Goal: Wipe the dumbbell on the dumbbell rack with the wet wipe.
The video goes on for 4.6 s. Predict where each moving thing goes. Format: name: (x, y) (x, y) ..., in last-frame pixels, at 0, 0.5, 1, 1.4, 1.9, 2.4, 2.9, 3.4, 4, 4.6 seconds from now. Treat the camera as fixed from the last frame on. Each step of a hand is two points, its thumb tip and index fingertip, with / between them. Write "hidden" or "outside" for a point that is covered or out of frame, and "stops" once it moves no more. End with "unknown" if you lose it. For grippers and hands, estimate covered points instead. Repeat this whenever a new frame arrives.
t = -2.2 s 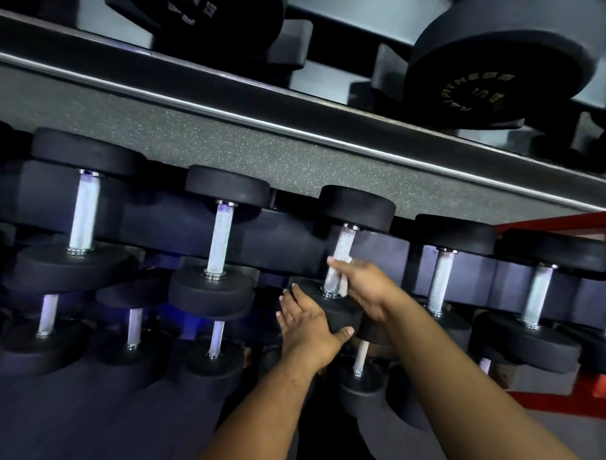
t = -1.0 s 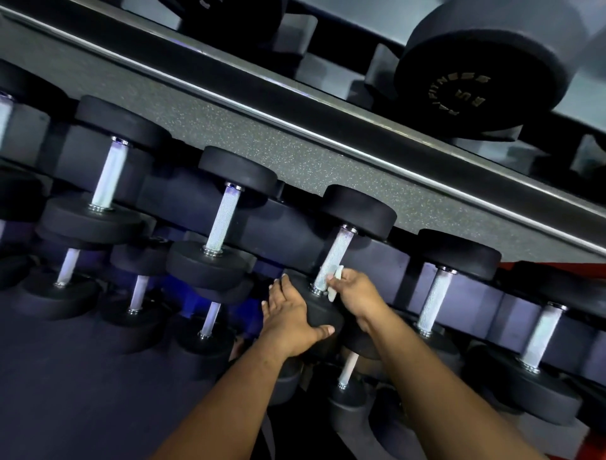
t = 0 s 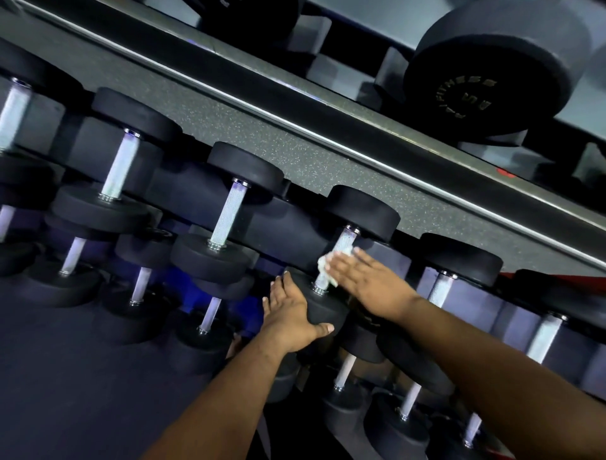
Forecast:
white wet wipe: (327, 266) (337, 250) (341, 260) (327, 258) (333, 253) (327, 242) (347, 284) (267, 250) (222, 197) (225, 210)
left hand: (332, 322)/(280, 269) (332, 322)/(280, 268) (331, 324)/(281, 269) (332, 323)/(281, 268) (332, 323)/(281, 268) (331, 322)/(280, 268) (323, 323)/(277, 270) (235, 280)/(178, 244) (228, 268)/(170, 226) (228, 270)/(173, 226)
right hand: (354, 276)/(333, 254) (347, 279)/(329, 254) (317, 285)/(339, 258) (332, 240)/(331, 238) (332, 239)/(330, 239) (345, 260)/(333, 239) (359, 296)/(344, 276) (269, 247)/(261, 235) (218, 184)/(217, 187) (207, 209)/(211, 207)

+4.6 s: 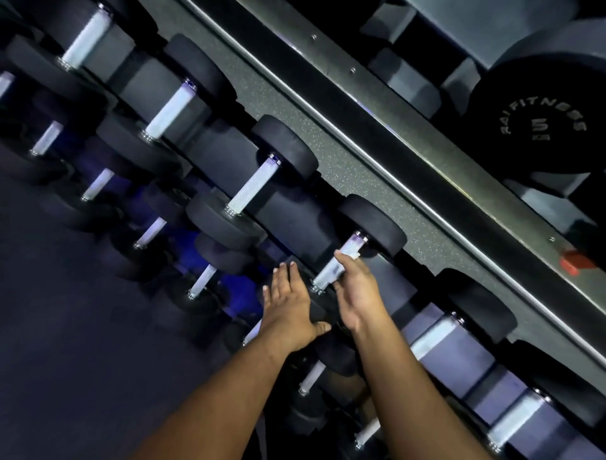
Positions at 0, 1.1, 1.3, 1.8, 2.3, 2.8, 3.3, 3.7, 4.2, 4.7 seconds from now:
white wet wipe: (345, 263) (336, 246) (328, 259) (327, 263) (322, 272) (334, 268) (348, 262) (350, 256) (349, 258) (344, 251)
right hand: (327, 256)/(330, 255) (348, 273)/(332, 247) (339, 288)/(327, 265) (336, 288)/(325, 271) (320, 267)/(329, 256) (335, 289)/(318, 276) (340, 253)/(340, 245) (343, 247)/(346, 245) (344, 237)/(347, 238) (341, 234)/(346, 236)

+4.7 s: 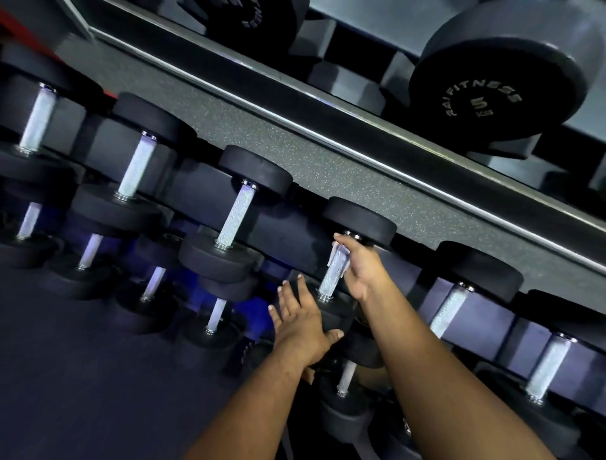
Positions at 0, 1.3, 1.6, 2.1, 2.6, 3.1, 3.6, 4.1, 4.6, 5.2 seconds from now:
white wet wipe: (339, 254) (340, 254) (341, 293) (332, 262) (339, 284) (333, 287) (340, 282) (302, 268) (230, 211) (224, 226)
left hand: (341, 329)/(293, 274) (340, 330)/(294, 274) (340, 330)/(295, 275) (341, 330)/(295, 275) (341, 329)/(295, 275) (341, 329)/(295, 274) (341, 329)/(292, 274) (268, 303)/(213, 260) (234, 269)/(174, 229) (231, 272)/(178, 228)
right hand: (332, 239)/(338, 239) (329, 255)/(331, 250) (340, 293)/(335, 296) (343, 281)/(327, 266) (346, 309)/(327, 296) (323, 291)/(323, 282) (327, 290)/(324, 286) (303, 265)/(295, 253) (237, 236)/(224, 219) (248, 254)/(222, 232)

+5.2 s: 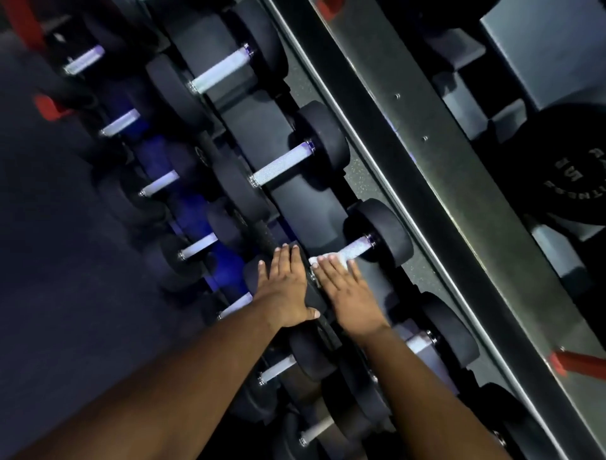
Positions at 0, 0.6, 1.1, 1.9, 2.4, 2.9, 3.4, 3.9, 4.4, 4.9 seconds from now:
white wet wipe: (325, 260) (336, 253) (335, 258) (340, 245) (353, 284) (353, 258) (350, 247) (350, 258) (339, 265) (334, 265)
right hand: (333, 298)/(320, 264) (331, 284)/(327, 261) (329, 279)/(343, 252) (334, 278)/(321, 257) (360, 281)/(354, 274) (350, 237)/(352, 238) (349, 230)/(352, 235) (347, 229)/(344, 232) (338, 241)/(339, 244) (327, 253)/(330, 251)

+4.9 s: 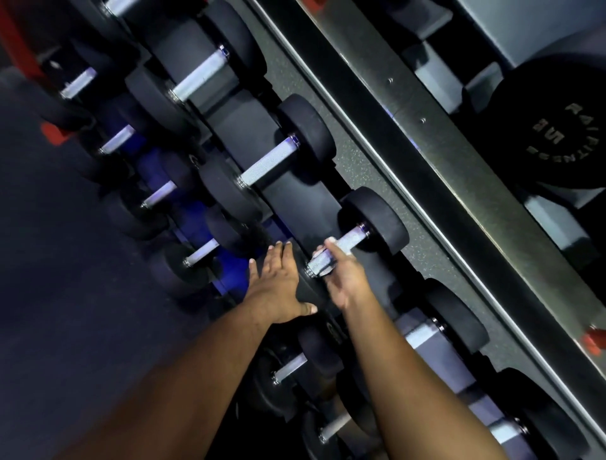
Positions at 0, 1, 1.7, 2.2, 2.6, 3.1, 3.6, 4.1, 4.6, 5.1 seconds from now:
white wet wipe: (329, 258) (318, 258) (322, 282) (338, 259) (346, 234) (335, 254) (345, 245) (339, 234) (329, 308) (145, 373)
left hand: (315, 308)/(284, 239) (313, 307)/(285, 240) (313, 306)/(286, 240) (312, 306)/(286, 239) (310, 305)/(285, 239) (311, 305)/(285, 238) (311, 304)/(286, 240) (311, 305)/(286, 240) (305, 316)/(288, 268) (135, 344)/(139, 334)
right hand: (321, 247)/(323, 244) (338, 269)/(323, 250) (334, 298)/(325, 271) (332, 250)/(333, 245) (346, 229)/(345, 226) (321, 251)/(330, 250) (343, 238)/(343, 234) (344, 258)/(340, 231) (335, 316)/(332, 295) (153, 412)/(150, 390)

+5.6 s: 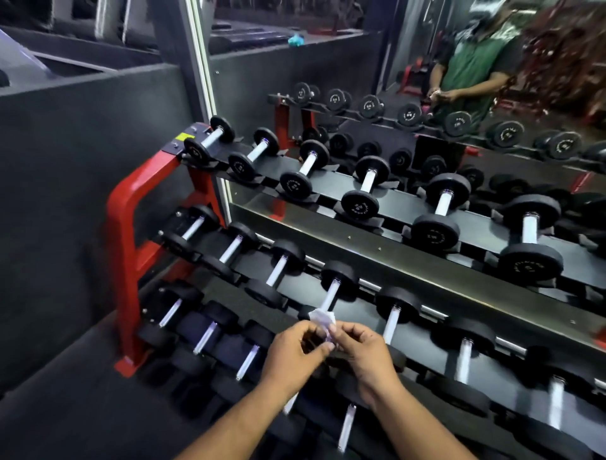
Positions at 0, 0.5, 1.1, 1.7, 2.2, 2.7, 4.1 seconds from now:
white wet wipe: (323, 322) (316, 324) (333, 320) (301, 300) (274, 297) (303, 281) (290, 266)
left hand: (332, 347)/(323, 340) (317, 335)/(316, 335) (312, 323)/(316, 326) (296, 300)/(292, 300) (273, 284)/(270, 298) (293, 264)/(298, 267) (276, 253)/(288, 259)
right hand: (327, 327)/(324, 333) (326, 325)/(321, 328) (354, 327)/(352, 326) (303, 302)/(301, 304) (280, 303)/(279, 296) (308, 289)/(318, 284) (305, 264)/(303, 263)

